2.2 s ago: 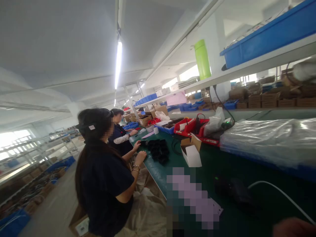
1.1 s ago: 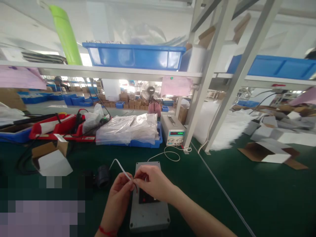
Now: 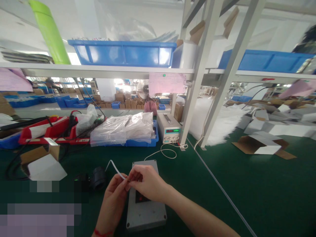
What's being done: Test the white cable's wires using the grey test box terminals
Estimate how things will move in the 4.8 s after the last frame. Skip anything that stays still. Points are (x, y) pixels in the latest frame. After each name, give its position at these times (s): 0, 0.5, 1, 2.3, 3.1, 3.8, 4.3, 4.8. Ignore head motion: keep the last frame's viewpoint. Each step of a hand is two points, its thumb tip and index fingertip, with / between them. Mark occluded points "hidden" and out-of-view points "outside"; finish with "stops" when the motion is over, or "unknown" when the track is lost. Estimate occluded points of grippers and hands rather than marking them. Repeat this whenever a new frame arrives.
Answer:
white cable with wire ends: (117, 169) (116, 170) (115, 172) (115, 172) (119, 166) (121, 163) stops
left hand: (127, 180)/(127, 180) (127, 179)/(127, 179) (125, 181)/(126, 182) (125, 181)/(125, 185) (129, 188)/(129, 191) (129, 183)/(130, 190) (135, 185)/(134, 190) (135, 185)/(135, 190)
right hand: (129, 186)/(128, 184) (129, 188)/(129, 183) (131, 191)/(128, 188) (122, 192)/(128, 192) (124, 182)/(130, 182) (127, 178)/(132, 176) (126, 182)/(132, 181) (128, 181)/(134, 180)

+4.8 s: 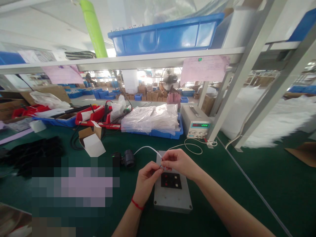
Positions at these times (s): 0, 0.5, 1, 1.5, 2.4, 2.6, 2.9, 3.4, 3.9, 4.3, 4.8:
white cable with wire ends: (152, 148) (157, 153) (158, 152) (158, 154) (159, 155) (159, 155) (158, 155) (158, 155) stops
left hand: (163, 169)/(162, 174) (160, 166)/(162, 171) (153, 163)/(156, 172) (153, 163)/(156, 171) (154, 163)/(156, 171) (154, 164)/(156, 172) (154, 164)/(156, 172) (154, 164)/(156, 173) stops
right hand: (158, 164)/(162, 165) (170, 166)/(174, 168) (174, 162)/(175, 163) (173, 169)/(175, 169) (175, 171)/(177, 171) (174, 171)/(178, 171) (174, 172)/(177, 172) stops

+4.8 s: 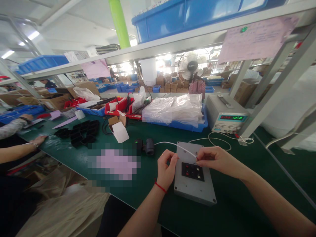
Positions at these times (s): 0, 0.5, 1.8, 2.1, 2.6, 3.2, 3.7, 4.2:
white cable with wire ends: (178, 146) (178, 146) (179, 142) (168, 152) (160, 169) (164, 171) stops
left hand: (175, 154)/(176, 163) (176, 153)/(176, 163) (172, 162)/(174, 173) (153, 183)/(155, 198) (145, 194)/(145, 208) (147, 199)/(145, 214) stops
right hand: (196, 163)/(198, 165) (195, 163)/(199, 165) (195, 153)/(195, 155) (179, 170)/(180, 173) (161, 198)/(160, 204) (159, 201)/(160, 205) stops

